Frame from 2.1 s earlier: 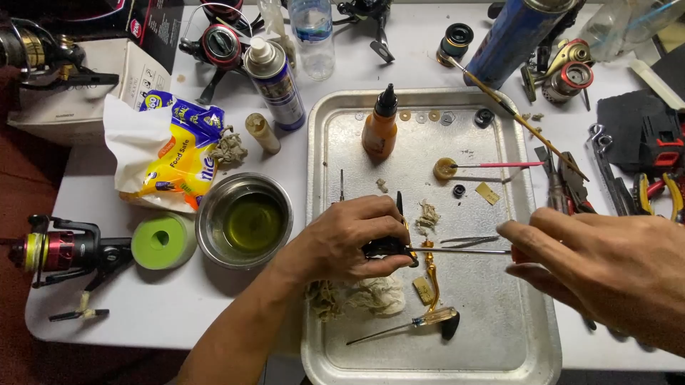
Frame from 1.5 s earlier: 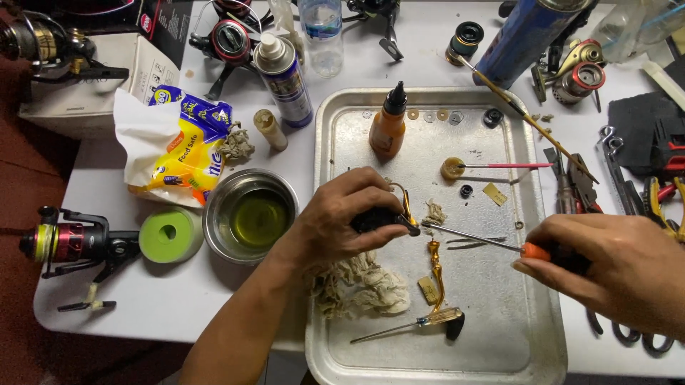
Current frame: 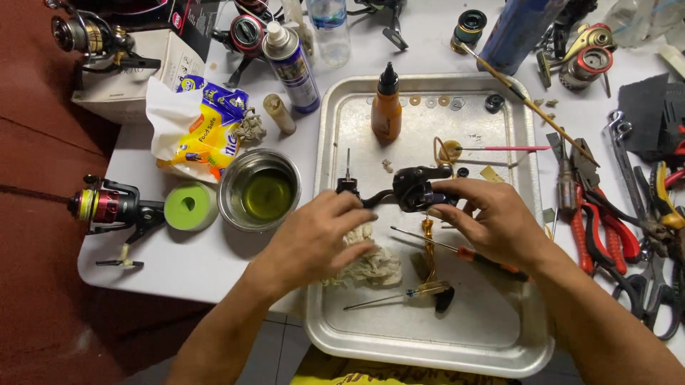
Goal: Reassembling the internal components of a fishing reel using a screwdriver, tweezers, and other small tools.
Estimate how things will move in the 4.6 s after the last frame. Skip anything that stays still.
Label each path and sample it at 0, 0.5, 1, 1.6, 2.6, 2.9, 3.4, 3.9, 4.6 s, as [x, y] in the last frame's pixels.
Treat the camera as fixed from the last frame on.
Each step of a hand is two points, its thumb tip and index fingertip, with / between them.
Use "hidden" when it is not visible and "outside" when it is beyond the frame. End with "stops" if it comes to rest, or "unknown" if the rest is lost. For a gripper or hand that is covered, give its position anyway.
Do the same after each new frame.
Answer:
black reel rotor with gold bail wire: [415, 188] [416, 206] [423, 197] [428, 192] [407, 220] [400, 224] [411, 203] [419, 196] [421, 197]
dirty crumpled rag: [364, 264] [353, 234] [388, 254] [368, 243] [387, 218] [384, 208] [383, 202] [359, 192] [379, 211]
left hand: [375, 245]/[373, 218] [349, 258]/[345, 259] [385, 265]/[390, 255] [378, 250]/[352, 246] [385, 194]/[390, 217] [386, 180]/[397, 207] [383, 198]/[394, 220] [368, 192]/[367, 210] [368, 187]/[376, 177]
right hand: [437, 205]/[428, 184] [439, 222]/[430, 199] [443, 214]/[432, 193] [448, 211]/[435, 190] [422, 234]/[414, 214] [421, 238]/[415, 220] [430, 224]/[423, 207] [438, 221]/[428, 203] [444, 221]/[430, 203]

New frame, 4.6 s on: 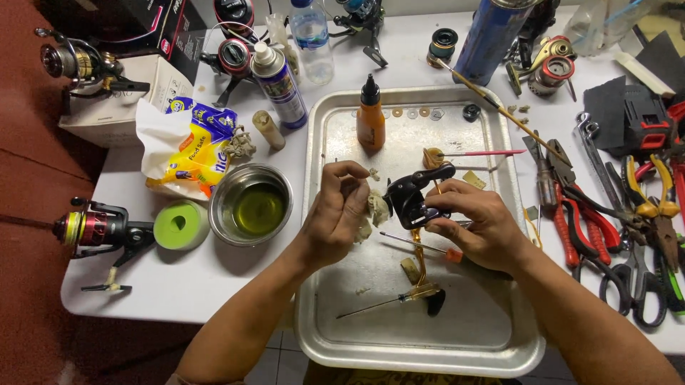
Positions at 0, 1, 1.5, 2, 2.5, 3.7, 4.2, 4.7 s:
black reel rotor with gold bail wire: [411, 199] [355, 179] [374, 199] [377, 217] [369, 222] [368, 223] [368, 216] [369, 217]
dirty crumpled rag: [371, 212] [386, 263] stops
thin pink brush: [484, 153] [479, 154] [478, 154] [496, 153] [523, 180] [499, 185] [455, 128] [452, 131]
left hand: [359, 191]/[366, 180] [364, 204]/[362, 156] [388, 216]/[380, 184] [393, 232]/[382, 197] [392, 237]/[392, 204] [391, 233]/[387, 210] [391, 223]/[390, 203] [390, 222]/[389, 202]
right hand: [435, 220]/[420, 204] [490, 169]/[467, 183] [475, 167]/[474, 143] [487, 170]/[497, 143] [480, 195]/[455, 185] [460, 185]/[436, 191] [447, 134]/[446, 129] [439, 138]/[441, 134]

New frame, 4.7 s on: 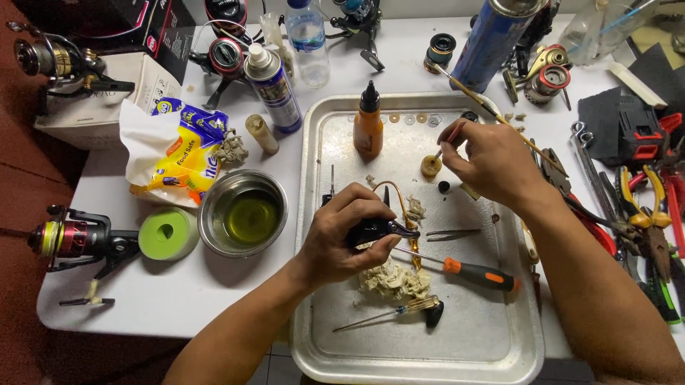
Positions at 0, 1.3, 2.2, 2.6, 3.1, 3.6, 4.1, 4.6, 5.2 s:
thin pink brush: [451, 137] [465, 198] [467, 203] [472, 206] [473, 213] stops
right hand: [441, 146]/[443, 142] [445, 208]/[437, 211] [444, 211]/[438, 215] [444, 214]/[436, 215] [440, 221]/[436, 221] [443, 220]/[436, 221] [438, 220]/[439, 222] [440, 220]/[437, 219] [442, 214]/[439, 219]

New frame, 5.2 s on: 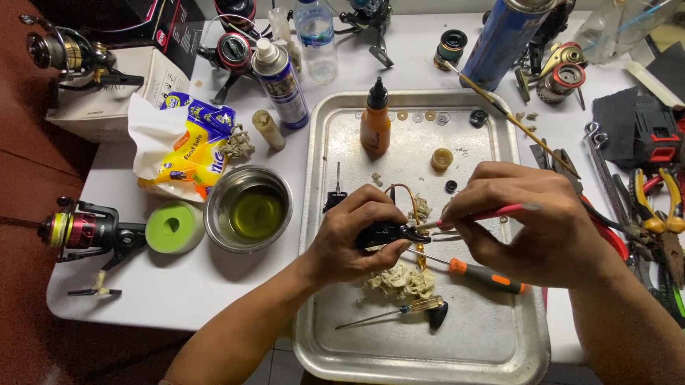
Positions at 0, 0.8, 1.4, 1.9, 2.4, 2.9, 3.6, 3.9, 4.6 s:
black reel rotor with gold bail wire: [382, 233] [366, 226] [366, 222] [364, 222] [356, 228] [351, 231] [356, 234] [358, 238] [363, 239]
orange and black screwdriver: [457, 265] [457, 265] [457, 265] [457, 265] [475, 267] [519, 256] [516, 253] [518, 256] [498, 268]
thin pink brush: [479, 216] [508, 155] [485, 164] [481, 168] stops
left hand: [407, 243]/[403, 219] [390, 235]/[384, 210] [389, 233]/[382, 204] [387, 230]/[379, 204] [380, 232]/[372, 208] [376, 238]/[368, 213] [381, 242]/[373, 217] [380, 243]/[376, 223] [383, 242]/[378, 225]
right hand: [448, 215]/[444, 220] [507, 160]/[493, 156] [479, 169]/[483, 158] [486, 183]/[496, 175] [483, 291]/[490, 279] [542, 280]/[533, 245] [544, 274]/[524, 239] [543, 280]/[519, 233] [507, 292]/[498, 255]

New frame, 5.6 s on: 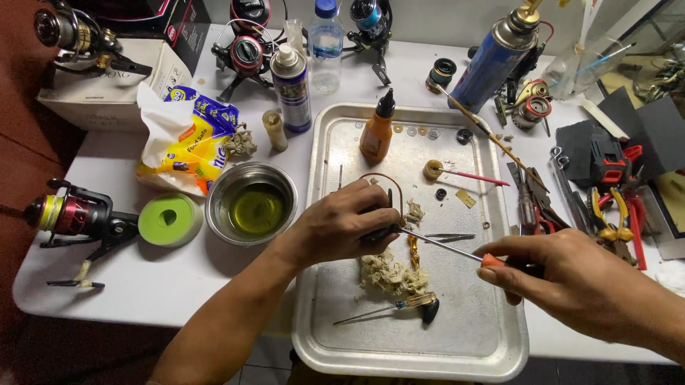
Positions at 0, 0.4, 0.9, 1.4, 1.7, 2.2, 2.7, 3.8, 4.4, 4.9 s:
black reel rotor with gold bail wire: [381, 229] [377, 223] [379, 225] [383, 230] [383, 232] [341, 161] [367, 174] [415, 209] stops
orange and black screwdriver: [490, 262] [485, 232] [484, 229] [484, 240] [490, 246] [477, 243] [408, 268] [414, 270] stops
left hand: [393, 230]/[397, 219] [396, 224]/[393, 211] [401, 237]/[394, 214] [404, 242]/[395, 220] [406, 245]/[396, 221] [345, 168]/[350, 146] [351, 159]/[372, 147] [398, 200]/[426, 195] [410, 215]/[400, 181] [424, 232]/[411, 190]
right hand: [482, 271]/[477, 275] [496, 229]/[489, 219] [502, 221]/[497, 220] [485, 255]/[487, 227] [493, 263]/[487, 238] [479, 263]/[475, 238] [409, 278]/[412, 270] [458, 210]/[451, 204] [457, 218]/[450, 220] [448, 243]/[452, 233]

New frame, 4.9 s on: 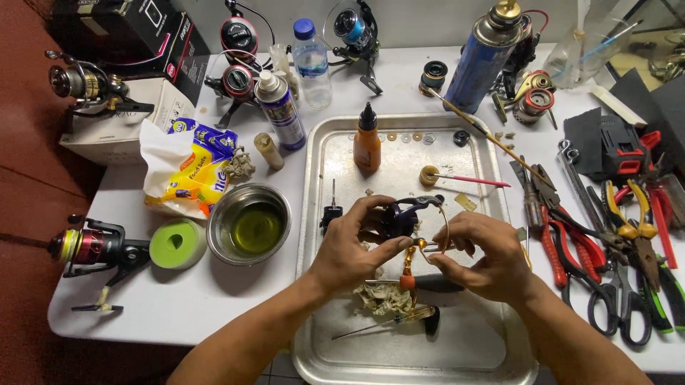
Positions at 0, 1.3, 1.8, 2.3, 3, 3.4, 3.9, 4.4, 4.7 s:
black reel rotor with gold bail wire: [397, 220] [404, 222] [402, 221] [404, 221] [402, 222] [401, 222] [400, 222] [382, 204] [355, 188]
left hand: [408, 245]/[394, 203] [407, 248]/[396, 207] [406, 243]/[389, 206] [406, 243]/[394, 209] [406, 242]/[393, 211] [406, 244]/[392, 212] [404, 243]/[391, 212] [368, 200]/[384, 189] [344, 199]/[362, 185]
right hand: [433, 255]/[438, 244] [458, 205]/[452, 187] [438, 247]/[441, 198] [474, 207]/[449, 189] [454, 207]/[439, 193] [441, 239]/[437, 199] [463, 219]/[442, 195] [432, 248]/[435, 239] [419, 302]/[426, 281]

